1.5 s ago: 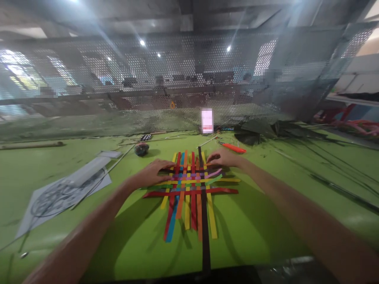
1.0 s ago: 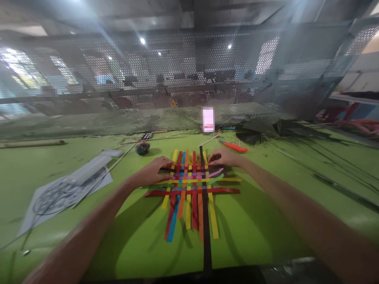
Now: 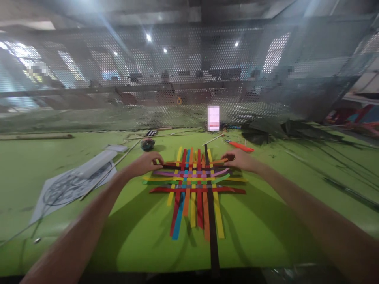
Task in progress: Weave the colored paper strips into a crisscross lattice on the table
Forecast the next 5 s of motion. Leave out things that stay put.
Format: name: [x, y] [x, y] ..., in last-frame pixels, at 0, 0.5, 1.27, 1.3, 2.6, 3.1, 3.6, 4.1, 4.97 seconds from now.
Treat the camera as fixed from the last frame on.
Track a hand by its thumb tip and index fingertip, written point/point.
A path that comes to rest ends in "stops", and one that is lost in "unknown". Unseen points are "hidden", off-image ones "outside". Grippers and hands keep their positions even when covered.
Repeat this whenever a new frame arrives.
left hand: [165, 166]/[163, 166] [166, 167]/[167, 167] [169, 169]/[170, 167] [169, 169]/[170, 167] [173, 173]/[174, 167] [172, 171]/[174, 166] [171, 166]/[171, 165] [170, 168]/[172, 167] [180, 176]/[178, 172]
right hand: [221, 165]/[221, 162] [220, 167]/[220, 165] [207, 166]/[200, 167] [203, 169]/[197, 169] [202, 175]/[198, 172] [204, 173]/[200, 171] [222, 161]/[219, 162] [221, 167]/[216, 167] [214, 173]/[210, 174]

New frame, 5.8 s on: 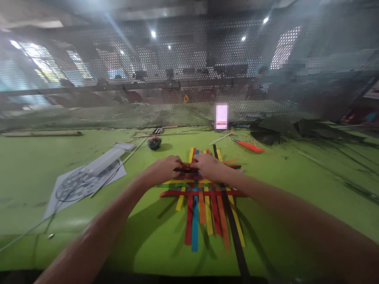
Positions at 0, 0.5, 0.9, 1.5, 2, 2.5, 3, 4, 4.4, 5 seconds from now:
left hand: [182, 173]/[186, 171] [183, 175]/[184, 171] [183, 176]/[185, 169] [181, 184]/[184, 173] [181, 184]/[185, 173] [182, 184]/[185, 173] [181, 182]/[186, 173] [187, 178]/[187, 179] [188, 176]/[188, 177] [187, 179]/[188, 176]
right hand: [199, 168]/[192, 168] [198, 185]/[181, 185] [200, 183]/[182, 181] [197, 183]/[185, 184] [201, 184]/[187, 182] [201, 185]/[188, 183] [207, 178]/[195, 177] [228, 173]/[226, 175] [229, 174]/[226, 176] [228, 176]/[224, 177]

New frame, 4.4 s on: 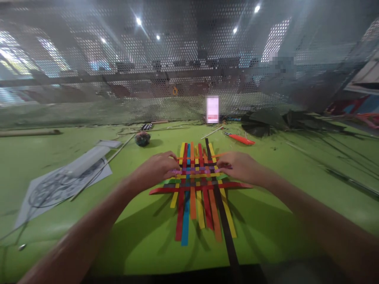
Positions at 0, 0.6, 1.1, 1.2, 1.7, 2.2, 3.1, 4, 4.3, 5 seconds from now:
left hand: [179, 171]/[179, 173] [178, 175]/[179, 171] [179, 177]/[181, 173] [179, 176]/[181, 172] [180, 177]/[181, 172] [177, 190]/[182, 179] [184, 187]/[187, 172] [185, 187]/[187, 169] [185, 188]/[187, 169] [183, 189]/[187, 173]
right hand: [220, 168]/[217, 170] [219, 169]/[215, 171] [220, 169]/[216, 170] [220, 168]/[216, 170] [222, 174]/[216, 172] [227, 180]/[218, 176] [223, 181]/[217, 176] [219, 183]/[214, 175] stops

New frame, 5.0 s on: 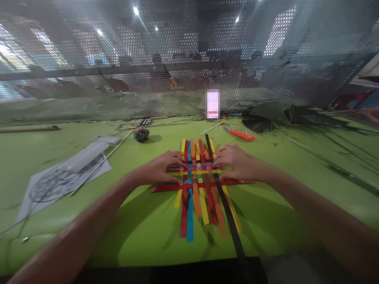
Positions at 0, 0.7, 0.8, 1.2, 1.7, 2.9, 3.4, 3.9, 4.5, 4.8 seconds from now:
left hand: [182, 185]/[186, 169] [184, 183]/[185, 170] [184, 183]/[185, 169] [184, 184]/[184, 171] [185, 184]/[186, 169] [186, 183]/[191, 162] [186, 184]/[192, 160] [186, 184]/[192, 160] [185, 182]/[190, 165] [180, 178]/[184, 168]
right hand: [218, 180]/[213, 171] [217, 181]/[212, 171] [218, 181]/[212, 171] [218, 182]/[212, 170] [216, 180]/[211, 169] [215, 180]/[211, 169] [216, 181]/[211, 169] [217, 181]/[209, 167] [217, 181]/[210, 169] [214, 171]/[207, 161]

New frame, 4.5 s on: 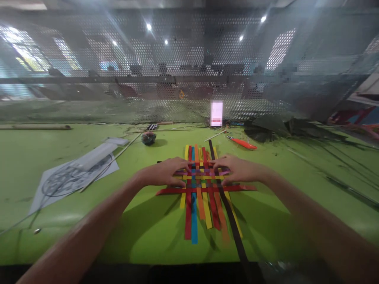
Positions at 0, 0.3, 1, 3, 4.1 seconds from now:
left hand: [189, 185]/[194, 169] [185, 181]/[189, 172] [178, 159]/[179, 158] [145, 146]/[152, 143] [149, 149]/[156, 148]
right hand: [219, 186]/[213, 174] [217, 176]/[211, 166] [236, 148]/[234, 147] [236, 150]/[232, 146] [232, 154]/[229, 151]

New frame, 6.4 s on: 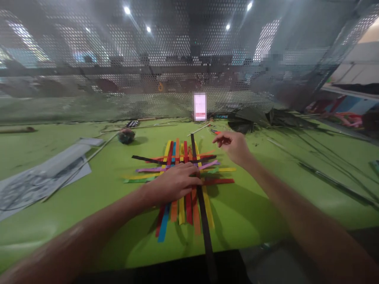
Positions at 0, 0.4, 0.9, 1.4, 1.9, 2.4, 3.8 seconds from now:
left hand: [194, 183]/[202, 184] [194, 182]/[203, 184] [192, 183]/[201, 185] [190, 181]/[199, 186] [195, 186]/[199, 186] [173, 158]/[171, 161] [163, 164]/[166, 159]
right hand: [224, 145]/[213, 143] [221, 146]/[213, 145] [217, 147]/[212, 147] [215, 145]/[208, 142] [211, 151]/[205, 147] [213, 147]/[208, 145] [173, 171]/[166, 174]

